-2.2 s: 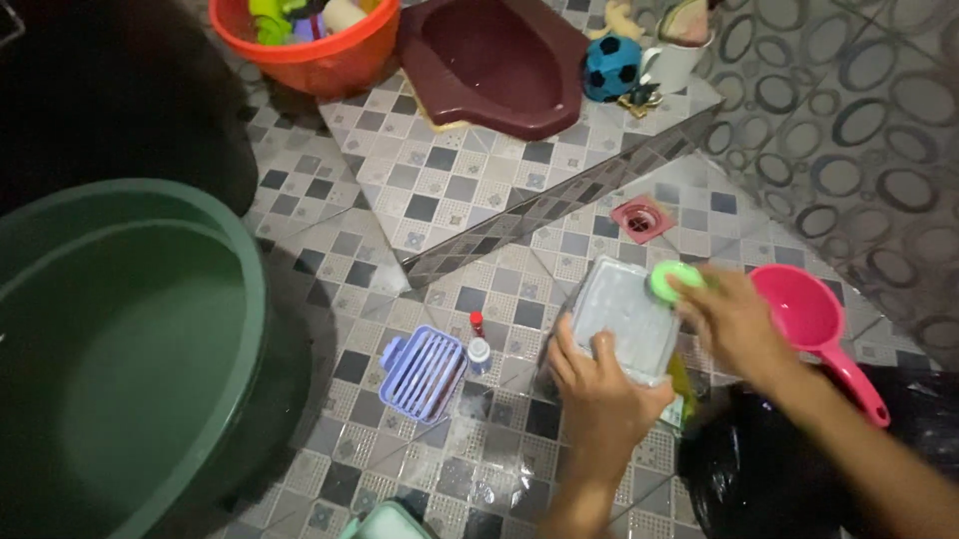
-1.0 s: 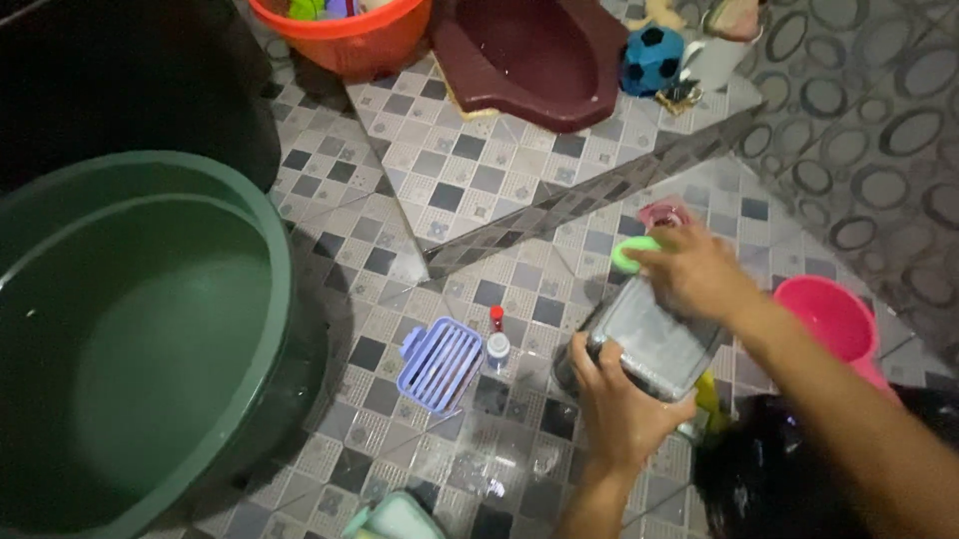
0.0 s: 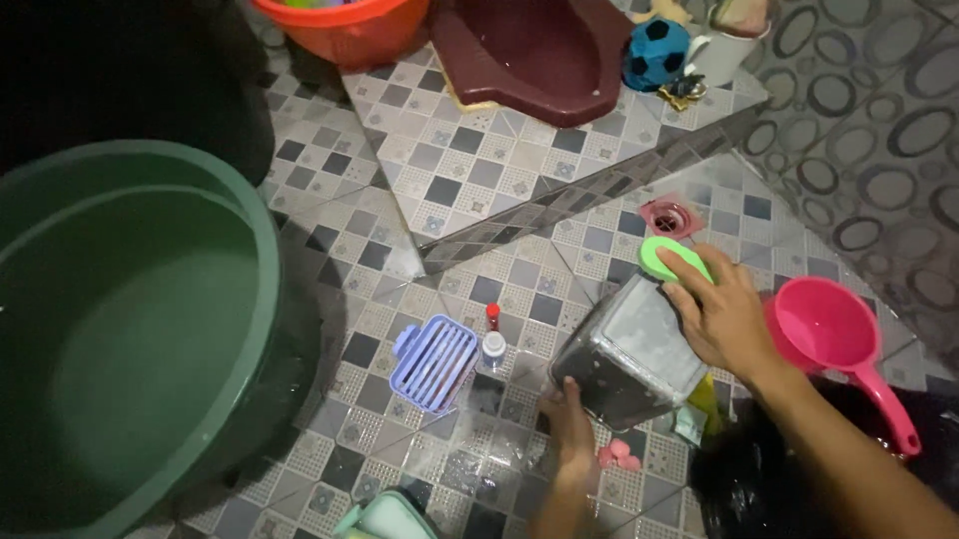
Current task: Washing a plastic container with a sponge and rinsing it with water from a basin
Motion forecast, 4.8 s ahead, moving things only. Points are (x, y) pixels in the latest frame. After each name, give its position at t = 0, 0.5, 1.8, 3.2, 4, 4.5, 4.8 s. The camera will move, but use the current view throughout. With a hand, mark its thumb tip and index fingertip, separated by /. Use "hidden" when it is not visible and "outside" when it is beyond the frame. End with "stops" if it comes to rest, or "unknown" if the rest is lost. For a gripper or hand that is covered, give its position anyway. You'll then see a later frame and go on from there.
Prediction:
grey rectangular plastic bin: (629, 353) (632, 343) (649, 344) (640, 350) stops
green scrub brush: (674, 262) (687, 263) (726, 278) (709, 331) (601, 327) (595, 308) (575, 294)
left hand: (564, 380)/(556, 384) (577, 368)/(555, 367) (628, 410)/(574, 376) (586, 381)/(582, 383) (586, 382)/(578, 376) stops
right hand: (668, 292)/(663, 257) (689, 276)/(685, 246) (721, 288)/(720, 271) (706, 365)/(705, 334) (618, 345)/(615, 318) (583, 327)/(589, 301) (564, 311)/(577, 296)

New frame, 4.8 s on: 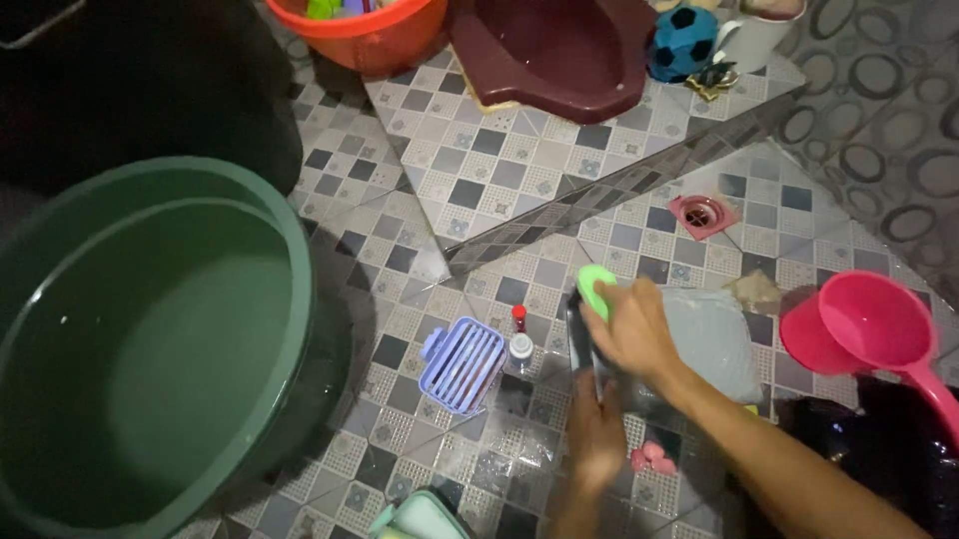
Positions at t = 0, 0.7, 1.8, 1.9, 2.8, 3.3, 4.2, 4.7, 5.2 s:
grey rectangular plastic bin: (668, 341) (664, 344) (650, 331) (644, 330) (660, 338) (641, 333) (637, 334) (639, 332) (636, 344)
green scrub brush: (598, 292) (630, 315) (588, 306) (595, 342) (588, 293) (730, 319) (683, 316) (723, 341) (727, 316)
left hand: (613, 386)/(603, 374) (612, 391)/(603, 382) (609, 412)/(611, 381) (608, 404)/(613, 379) (624, 420)/(617, 394) (628, 407)/(609, 385) (629, 409)/(612, 388) (637, 407)/(624, 375) (627, 382)/(616, 352)
right hand: (587, 309)/(600, 294) (619, 342)/(628, 313) (585, 332)/(593, 309) (591, 364)/(599, 335) (578, 314)/(587, 285) (711, 348)/(720, 315) (666, 347)/(684, 330) (697, 368)/(708, 336) (716, 336)/(728, 304)

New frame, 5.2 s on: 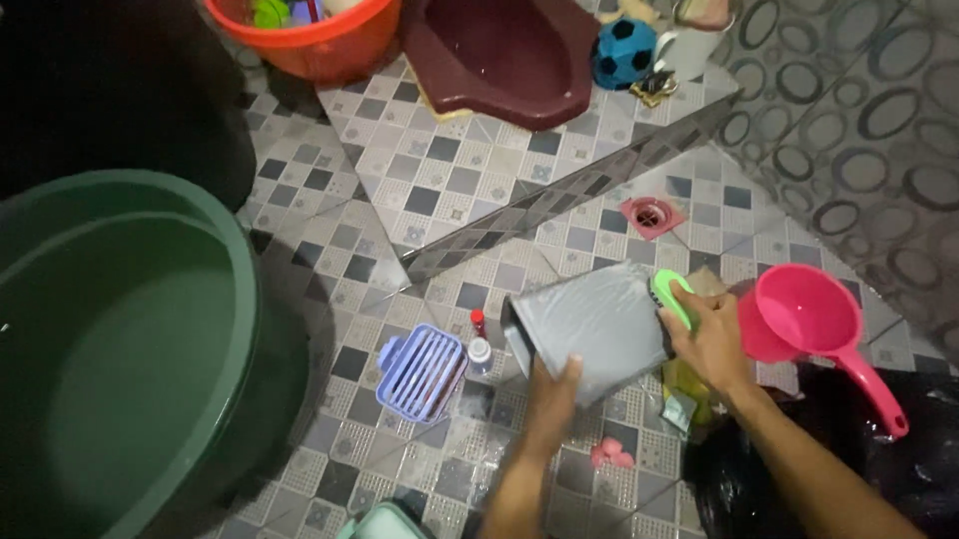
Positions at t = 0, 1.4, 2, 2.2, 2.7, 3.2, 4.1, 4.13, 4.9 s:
grey rectangular plastic bin: (590, 329) (617, 309) (628, 315) (609, 313) (597, 322) (592, 329) (595, 327) (593, 325) (611, 315)
green scrub brush: (674, 298) (570, 326) (547, 282) (564, 328) (650, 303) (616, 261) (643, 283) (626, 289) (559, 313)
left hand: (583, 366)/(573, 339) (604, 408)/(602, 395) (611, 397)/(601, 414) (593, 390)/(593, 388) (586, 376)/(570, 339) (583, 360)/(556, 334) (579, 358)/(561, 333) (578, 355)/(561, 332) (550, 358)/(552, 340)
right hand: (666, 318)/(675, 287) (557, 351)/(562, 313) (543, 304)/(547, 274) (560, 353)/(562, 315) (637, 325)/(640, 291) (594, 285)/(608, 267) (623, 320)/(620, 287) (615, 327)/(610, 295) (550, 338)/(554, 305)

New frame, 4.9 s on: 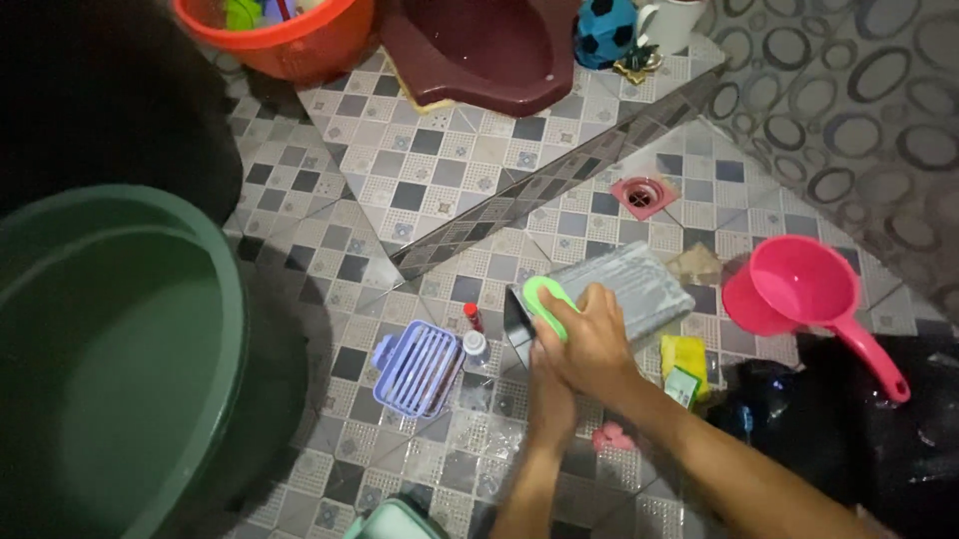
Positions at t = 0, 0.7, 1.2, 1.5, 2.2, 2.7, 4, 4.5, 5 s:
grey rectangular plastic bin: (604, 304) (589, 314) (593, 310) (612, 319) (585, 326) (598, 328) (649, 327) stops
green scrub brush: (550, 305) (664, 272) (670, 257) (694, 242) (619, 324) (644, 326) stops
small pale scrap: hidden hidden hidden hidden (542, 323) (536, 322) outside hidden hidden
left hand: (545, 350)/(547, 332) (550, 337)/(546, 336) (551, 335)/(543, 328) (581, 360)/(569, 333) (596, 401)/(598, 395) (574, 399)/(575, 395) (756, 402)/(748, 374) outside (644, 333)/(639, 314)
right hand: (542, 331)/(545, 297) (642, 298)/(660, 289) (645, 284)/(651, 258) (686, 264)/(692, 240) (620, 341)/(628, 306) (545, 333)/(537, 315) outside outside (862, 279)/(863, 271)

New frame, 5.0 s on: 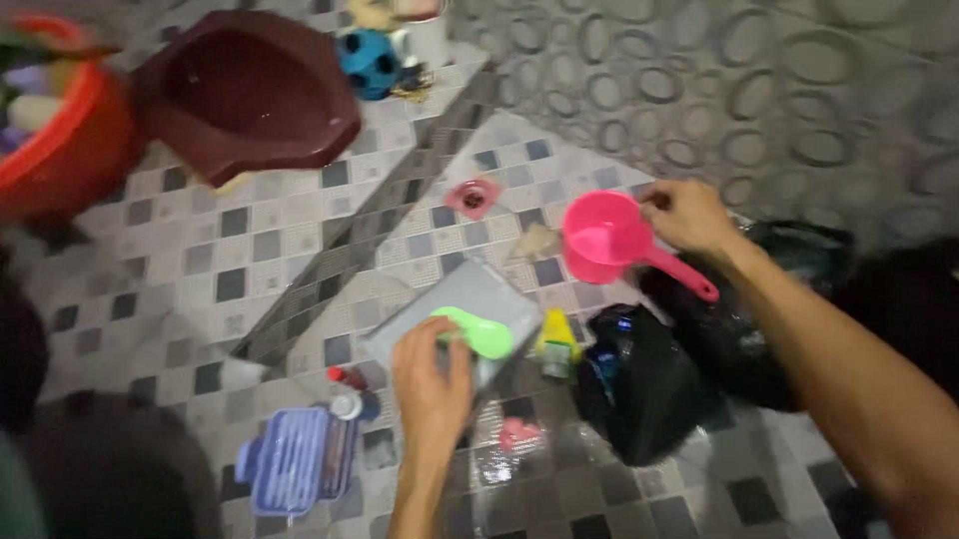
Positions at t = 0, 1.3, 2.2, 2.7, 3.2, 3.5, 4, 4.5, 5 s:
grey rectangular plastic bin: (457, 332) (429, 358) (431, 359) (446, 345) (452, 355) (455, 350) (452, 373) (452, 378) (450, 386)
green scrub brush: (474, 332) (459, 299) (420, 283) (378, 371) (393, 389) (359, 350) (469, 330) (473, 279) (457, 292)
left hand: (467, 343)/(458, 326) (401, 385)/(414, 375) (408, 386)/(417, 370) (411, 387)/(421, 369) (409, 390)/(424, 371) (398, 394)/(438, 371) (412, 371)/(410, 358) (395, 376)/(407, 370) (396, 375)/(411, 375)
right hand: (652, 213)/(653, 205) (465, 346)/(439, 319) (425, 328)/(417, 318) (385, 387)/(373, 363) (393, 402)/(388, 376) (359, 367)/(358, 344) (465, 366)/(457, 340) (469, 309)/(467, 289) (459, 318)/(463, 304)

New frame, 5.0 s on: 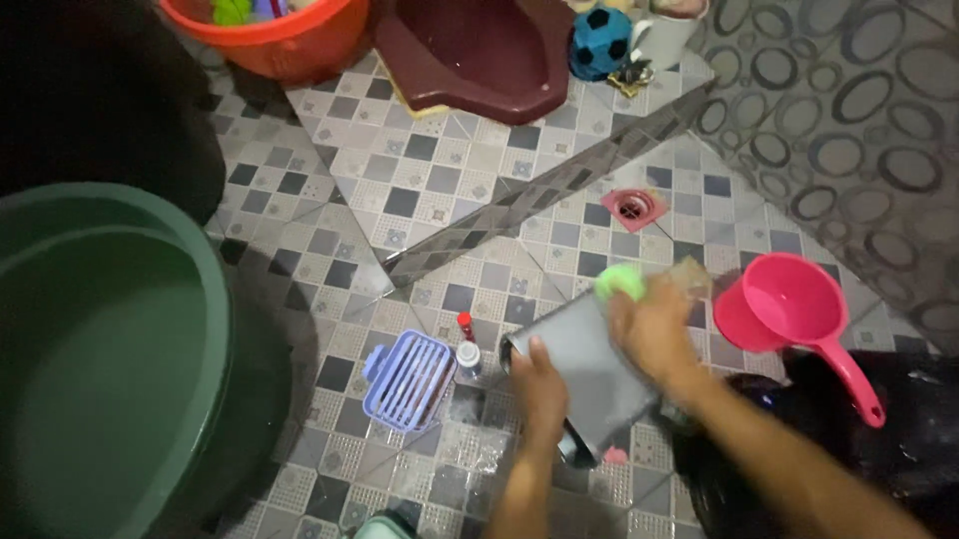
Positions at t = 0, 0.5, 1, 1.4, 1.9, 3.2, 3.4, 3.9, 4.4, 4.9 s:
grey rectangular plastic bin: (587, 368) (609, 359) (603, 370) (592, 373) (594, 316) (599, 301) (590, 299) (582, 311) (583, 322) (578, 315)
green scrub brush: (620, 284) (527, 309) (550, 306) (634, 311) (717, 295) (519, 278) (554, 337) (606, 280) (625, 243) (633, 239)
left hand: (536, 336)/(541, 342) (538, 338)/(536, 339) (533, 339)/(533, 345) (536, 335)/(535, 341) (583, 353)/(569, 343) (567, 372)/(564, 370) (564, 379)/(561, 374) (571, 375)/(563, 380) (577, 378)/(569, 389) (570, 374)/(560, 383)
right hand: (612, 310)/(619, 298) (548, 320)/(538, 307) (560, 323)/(554, 304) (628, 338)/(629, 311) (731, 277)/(710, 273) (518, 300)/(524, 278) (543, 357)/(546, 328) (594, 304)/(604, 281) (591, 260)/(599, 244) (618, 262)/(627, 244)

